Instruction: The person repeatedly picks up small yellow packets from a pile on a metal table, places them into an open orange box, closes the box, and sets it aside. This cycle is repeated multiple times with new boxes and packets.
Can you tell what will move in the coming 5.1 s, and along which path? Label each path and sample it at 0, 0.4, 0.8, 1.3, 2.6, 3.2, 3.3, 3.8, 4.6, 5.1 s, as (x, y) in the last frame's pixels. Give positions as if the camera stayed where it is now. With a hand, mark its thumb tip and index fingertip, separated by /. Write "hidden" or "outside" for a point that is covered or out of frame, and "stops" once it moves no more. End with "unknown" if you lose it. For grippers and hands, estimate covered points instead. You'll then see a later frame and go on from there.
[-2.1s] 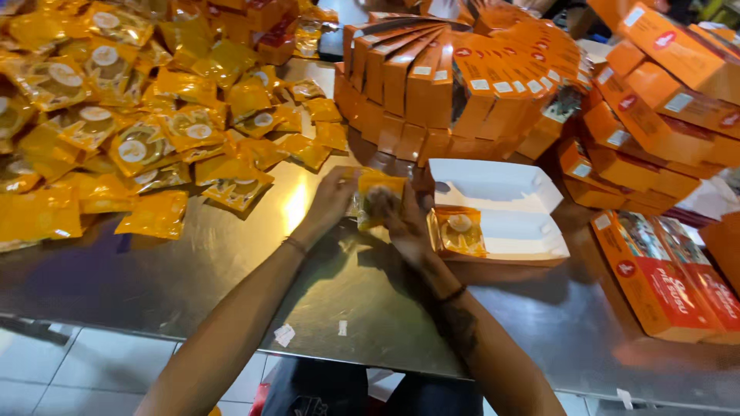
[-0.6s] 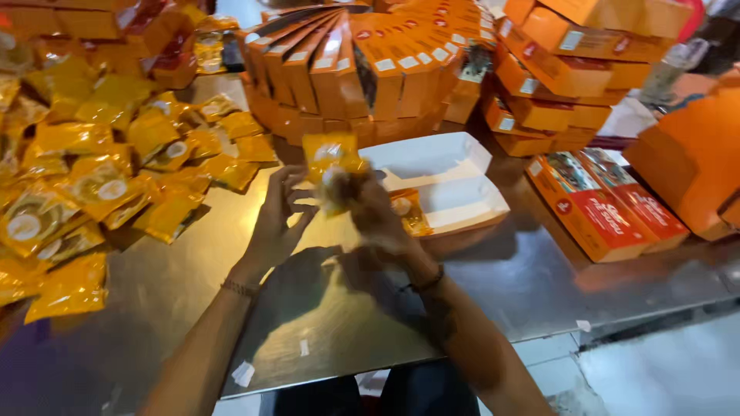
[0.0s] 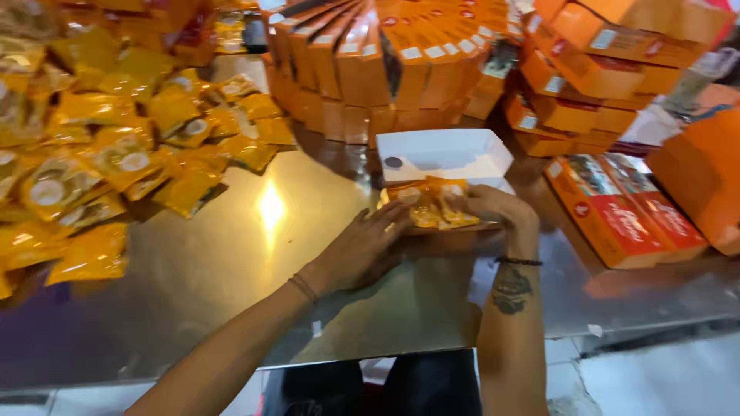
orange Pie Susu box: (445, 185) (454, 185) (454, 185) (454, 185) (454, 185) (454, 185) (454, 185) (454, 185) (416, 195) (401, 203)
stack of yellow packets: (445, 202) (463, 210) stops
stack of yellow packets: hidden hidden (315, 191) (324, 212) (320, 223) (341, 203) (349, 201) (355, 183) (461, 207) (449, 227)
yellow packet: hidden hidden hidden (300, 187) (245, 217) stops
left hand: (405, 264)/(418, 226) (286, 188)/(262, 149) (277, 212)/(252, 166) (304, 213)/(294, 188) (230, 187)/(189, 176) (325, 181)/(332, 184) (329, 178)/(344, 177) (349, 198)/(336, 181) (393, 263)/(375, 243) (372, 274)/(380, 229)
right hand: (444, 202)/(458, 210) (354, 217)/(352, 199) (321, 269)/(310, 222) (334, 237)/(334, 204) (342, 238)/(326, 205) (359, 212)/(341, 184) (361, 198)/(355, 161) (345, 198)/(354, 181) (463, 208)/(483, 217) (436, 235)/(436, 226)

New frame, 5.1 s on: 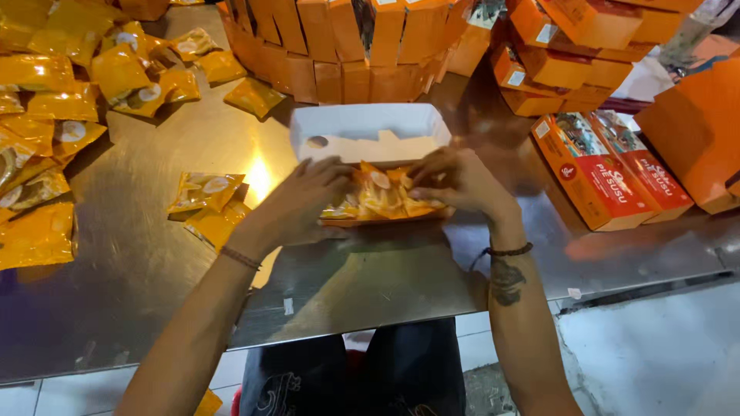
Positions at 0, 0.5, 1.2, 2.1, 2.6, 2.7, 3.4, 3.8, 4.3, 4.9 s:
orange Pie Susu box: (372, 168) (350, 156) (347, 162) (355, 154) (359, 168) (360, 174) (356, 184) (356, 187) (352, 188) (593, 105)
stack of yellow packets: (379, 193) (379, 193) (379, 193) (350, 133) hidden hidden hidden hidden hidden hidden
stack of yellow packets: (422, 193) (408, 171) (393, 175) (402, 167) hidden hidden hidden hidden hidden hidden
left hand: (343, 245)/(350, 197) (356, 236)/(361, 181) (341, 203)/(343, 169) (272, 161)/(272, 109) (315, 236)/(302, 168) (316, 225)/(301, 181) (291, 162)/(298, 159) (288, 161)/(290, 171) (285, 168)/(282, 174) (253, 206)/(257, 197)
right hand: (408, 201)/(409, 192) (416, 158)/(426, 152) (355, 194)/(355, 192) (438, 118)/(431, 85) (415, 205)/(408, 168) (407, 209)/(410, 174) (385, 229)/(390, 161) (381, 224)/(382, 156) (392, 224)/(374, 156) (611, 156)/(628, 105)

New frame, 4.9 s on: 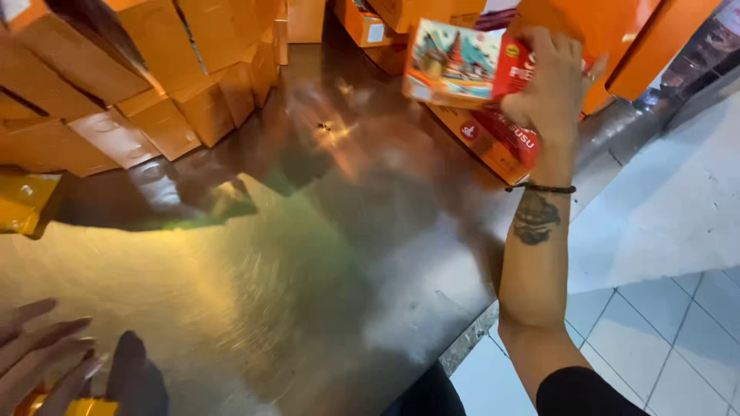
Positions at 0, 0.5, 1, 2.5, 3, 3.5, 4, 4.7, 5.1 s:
orange Pie Susu box: (486, 69) (443, 85) stops
yellow packet: outside outside outside outside outside outside outside outside (128, 415)
yellow packet: outside outside outside (13, 409) (32, 369) (100, 354) (104, 346) hidden hidden
stack of yellow packets: hidden hidden hidden outside (138, 400) outside (143, 401) (154, 335) outside
left hand: (91, 365)/(91, 348) (106, 354)/(104, 327) outside outside/(0, 368) outside/(13, 405) (67, 366)/(71, 340) (119, 372)/(82, 357) outside/(131, 395) outside
right hand: (512, 110)/(512, 42) (625, 38)/(683, 15) outside outside (217, 383)/(199, 335) (206, 386)/(209, 334) (203, 344)/(201, 308) (193, 329)/(203, 210) outside

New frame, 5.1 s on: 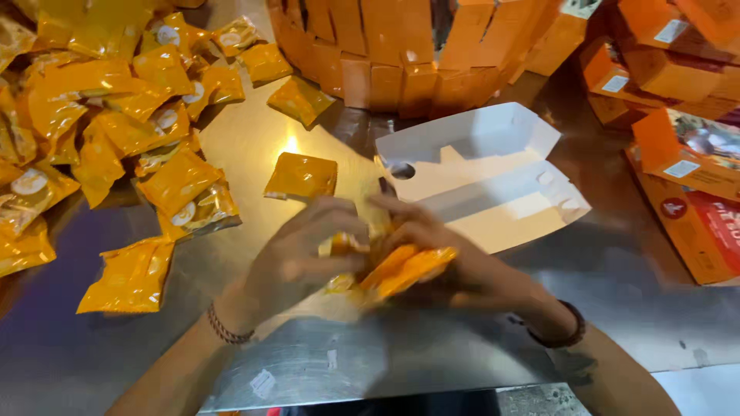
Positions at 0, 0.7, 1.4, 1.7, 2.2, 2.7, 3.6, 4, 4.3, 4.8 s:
orange Pie Susu box: (480, 183) (464, 195) (488, 194) (508, 179) stops
stack of yellow packets: (405, 269) (451, 233) (443, 243) (432, 222) (457, 215) stops
yellow packet: (302, 177) (302, 177) (302, 177) (319, 181) (366, 248) (417, 366) (403, 263) (400, 219) (396, 239) (472, 175)
yellow packet: (179, 181) (179, 181) (179, 181) (179, 181) (179, 181) (183, 174) (393, 234) hidden hidden hidden
yellow packet: (201, 211) (201, 211) (201, 211) (201, 211) (201, 211) (201, 211) (201, 211) (212, 229) (242, 202) hidden
left hand: (369, 263)/(362, 263) (424, 301)/(428, 271) (416, 303)/(424, 237) (330, 228)/(341, 165) (341, 240)/(360, 231) (225, 214)/(205, 160) (392, 263)/(401, 233) (264, 225)/(254, 170) (261, 210)/(246, 199) (407, 273)/(416, 219)
right hand: (397, 298)/(385, 262) (450, 253)/(441, 231) (443, 240)/(471, 224) (416, 276)/(420, 252) (373, 281)/(370, 229) (397, 364)/(364, 338) (401, 262)/(427, 192) (415, 239)/(411, 232) (413, 249)/(399, 236) (483, 194)/(506, 153)

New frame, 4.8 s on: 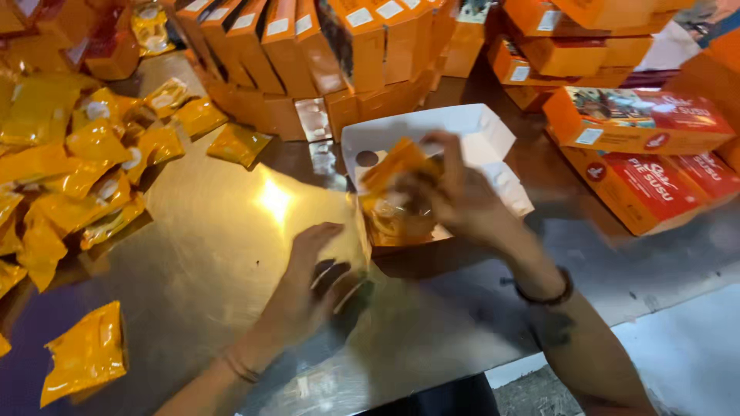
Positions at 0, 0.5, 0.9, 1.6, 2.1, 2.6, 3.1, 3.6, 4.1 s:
orange Pie Susu box: (437, 176) (409, 169) (411, 173) (407, 171) (430, 165) (437, 152) stops
yellow packet: (402, 179) (413, 198) (410, 206) (441, 187) stops
stack of yellow packets: hidden hidden hidden hidden hidden (281, 215) (304, 225) (321, 260) (302, 188)
yellow packet: hidden hidden hidden hidden hidden hidden (269, 177) (275, 200) (227, 234)
left hand: (350, 283)/(346, 230) (393, 255)/(397, 222) (343, 254)/(332, 196) (214, 206)/(174, 177) (150, 215)/(98, 210) (287, 226)/(269, 186) (278, 192)/(276, 189) (301, 220)/(273, 187) (266, 200)/(282, 183)
right hand: (399, 194)/(413, 154) (408, 187)/(436, 191) (405, 188)/(404, 166) (369, 262)/(345, 224) (381, 254)/(356, 213) (315, 315)/(301, 301) (310, 227)/(317, 187) (323, 275)/(319, 227) (335, 202)/(332, 201)

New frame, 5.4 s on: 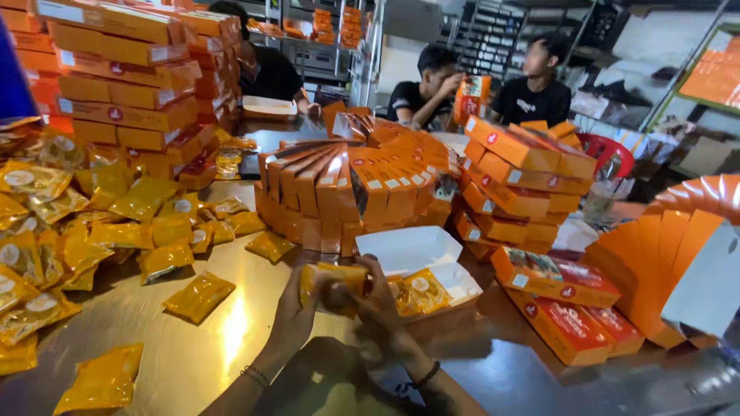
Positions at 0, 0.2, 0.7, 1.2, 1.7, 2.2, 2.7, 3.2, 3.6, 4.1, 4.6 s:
orange Pie Susu box: (419, 273) (419, 273) (419, 273) (399, 281) (361, 288) (362, 293) (357, 293) (353, 286) (358, 289) (358, 304) (371, 304)
stack of yellow packets: (387, 298) (387, 298) (387, 298) (387, 298) (387, 298) (387, 298) (387, 298) (387, 298) (318, 310) hidden hidden
yellow packet: (421, 291) (421, 291) (421, 291) (421, 291) (421, 291) (421, 291) (421, 291) (421, 291) (358, 311) hidden hidden
stack of yellow packets: (333, 285) (341, 277) (404, 251) (440, 286) (401, 310) (402, 311) (402, 314) (397, 305) (399, 308) hidden hidden
left hand: (322, 288)/(322, 274) (329, 287)/(321, 283) (382, 328)/(369, 281) (373, 343)/(369, 319) (345, 352)/(363, 313) (350, 355)/(368, 315) (358, 352)/(378, 319) (363, 354)/(377, 311) (310, 285)/(298, 271) (287, 331)/(311, 296) (327, 337)/(333, 299)
right hand: (340, 295)/(347, 268) (350, 290)/(352, 270) (404, 239)/(407, 254) (436, 277)/(450, 294) (384, 305)/(385, 295) (393, 329)/(385, 309) (400, 316)/(391, 302) (392, 318)/(386, 305) (414, 259)/(417, 259) (437, 309)/(412, 286) (392, 342)/(399, 302)

